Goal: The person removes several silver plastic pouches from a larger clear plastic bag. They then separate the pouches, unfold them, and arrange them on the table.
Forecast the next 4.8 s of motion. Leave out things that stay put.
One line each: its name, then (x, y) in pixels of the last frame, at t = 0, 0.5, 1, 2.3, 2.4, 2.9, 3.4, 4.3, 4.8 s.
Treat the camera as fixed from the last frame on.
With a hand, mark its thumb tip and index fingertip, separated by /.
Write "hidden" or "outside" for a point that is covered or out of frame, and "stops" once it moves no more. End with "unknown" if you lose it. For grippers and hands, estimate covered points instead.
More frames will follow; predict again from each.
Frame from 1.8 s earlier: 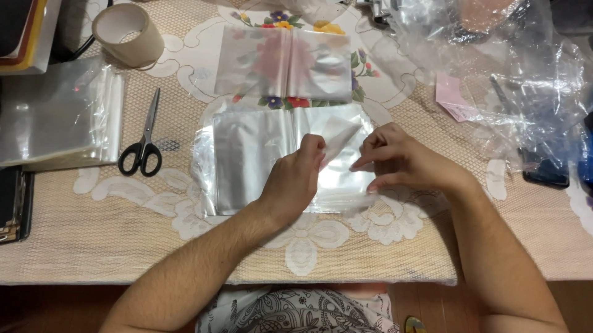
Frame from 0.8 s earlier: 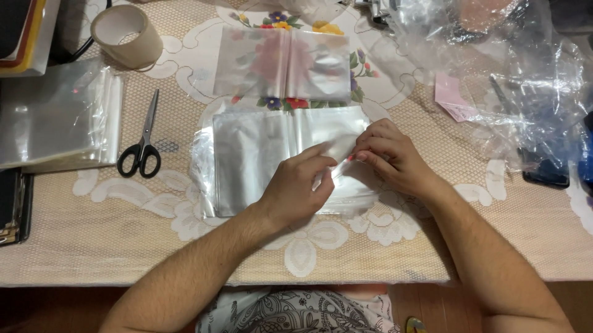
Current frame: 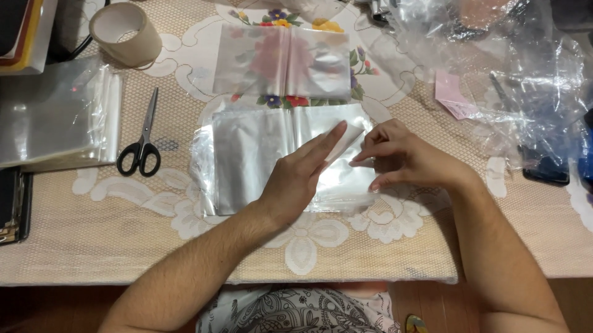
bunch of translucent silver pouches: (289, 148) (288, 149) (289, 148) (291, 148) (292, 151) (285, 145) (298, 119) (289, 57) (288, 57)
left hand: (323, 160)/(348, 123) (340, 181)/(336, 172) (321, 161)/(339, 124) (333, 166)/(336, 167) (339, 175)/(340, 174) (332, 140)/(312, 77) (258, 110)/(267, 96) (240, 58)/(227, 28) (237, 54)/(212, 37)
right hand: (369, 191)/(356, 161) (355, 160)/(353, 158) (370, 191)/(358, 166) (391, 110)/(352, 149) (373, 116)/(344, 151) (346, 141)/(336, 136) (363, 95)/(359, 89) (342, 49)/(341, 51) (337, 68)/(349, 56)

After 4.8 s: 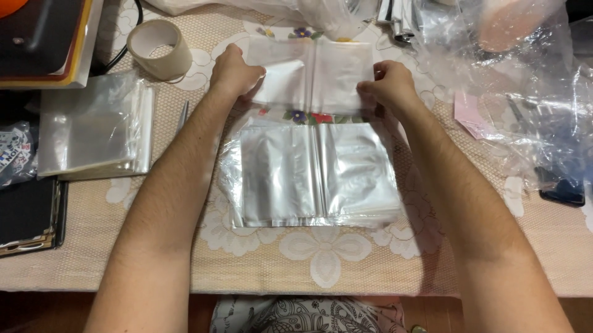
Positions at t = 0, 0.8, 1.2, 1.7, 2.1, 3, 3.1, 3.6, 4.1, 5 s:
left hand: (262, 70)/(238, 53) (333, 44)/(325, 46) (331, 40)/(323, 29) (372, 198)/(369, 187) (381, 216)/(371, 191) (360, 179)/(359, 175) (361, 179)/(359, 176) (352, 166)/(342, 171) (369, 186)/(372, 181) (356, 185)/(373, 179)
right hand: (358, 86)/(369, 74) (309, 120)/(323, 104) (321, 114)/(338, 97) (390, 208)/(379, 181) (381, 202)/(378, 191) (378, 189)/(378, 166) (374, 186)/(376, 171) (378, 174)/(378, 172) (377, 167)/(373, 165) (391, 212)/(380, 188)

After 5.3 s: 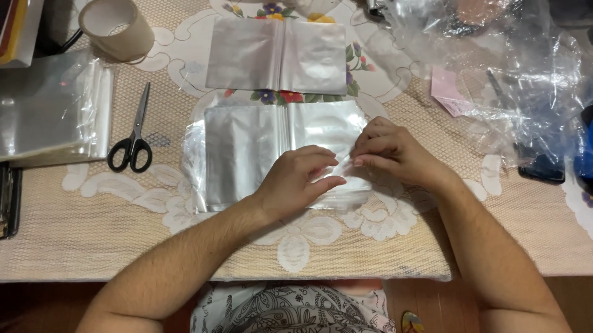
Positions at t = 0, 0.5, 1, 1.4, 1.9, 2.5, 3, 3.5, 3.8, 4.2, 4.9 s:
left hand: (339, 177)/(339, 165) (325, 164)/(331, 162) (330, 168)/(324, 164) (331, 156)/(321, 160) (316, 153)/(330, 150) (327, 159)/(330, 156) (329, 161)/(329, 158) (329, 163)/(330, 160) (331, 172)/(335, 152) (319, 173)/(341, 162) (331, 176)/(331, 167)
right hand: (350, 163)/(349, 161) (349, 160)/(354, 132) (346, 156)/(352, 131) (347, 149)/(350, 144) (348, 146)/(348, 142) (348, 148)/(354, 138) (347, 144)/(348, 143) (343, 151)/(352, 126) (345, 143)/(348, 116) (350, 144)/(360, 138) (349, 151)/(347, 149)

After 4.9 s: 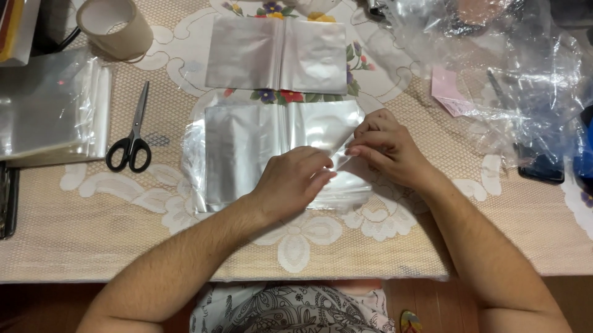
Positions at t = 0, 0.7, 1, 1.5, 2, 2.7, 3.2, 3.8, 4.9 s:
left hand: (331, 176)/(331, 167) (323, 159)/(325, 162) (319, 157)/(323, 149) (333, 170)/(331, 167) (326, 165)/(325, 166) (306, 153)/(318, 141) (306, 150)/(320, 153) (332, 164)/(331, 161) (324, 153)/(322, 143)
right hand: (349, 151)/(347, 149) (348, 170)/(344, 163) (350, 154)/(346, 155) (347, 147)/(345, 154) (350, 164)/(354, 141) (350, 152)/(349, 145) (349, 154)/(361, 147) (349, 152)/(357, 150) (346, 140)/(346, 140)

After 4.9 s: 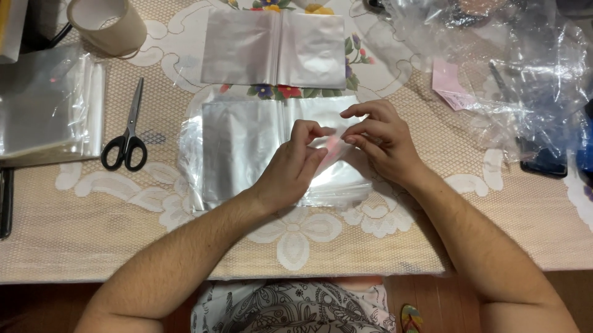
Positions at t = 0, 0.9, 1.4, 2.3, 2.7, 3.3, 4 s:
bunch of translucent silver pouches: (281, 141) (281, 140) (280, 139) (283, 143) (286, 145) (283, 148) (284, 122)
left hand: (322, 149)/(320, 138) (319, 161)/(339, 167) (339, 172)/(339, 164) (333, 180)/(356, 170) (307, 172)/(300, 118) (296, 191)/(273, 150) (293, 121)/(302, 60)
right hand: (344, 135)/(344, 136) (368, 181)/(366, 164) (350, 158)/(347, 158) (360, 116)/(343, 138) (341, 140)/(344, 146) (334, 132)/(333, 141) (338, 119)/(330, 115)

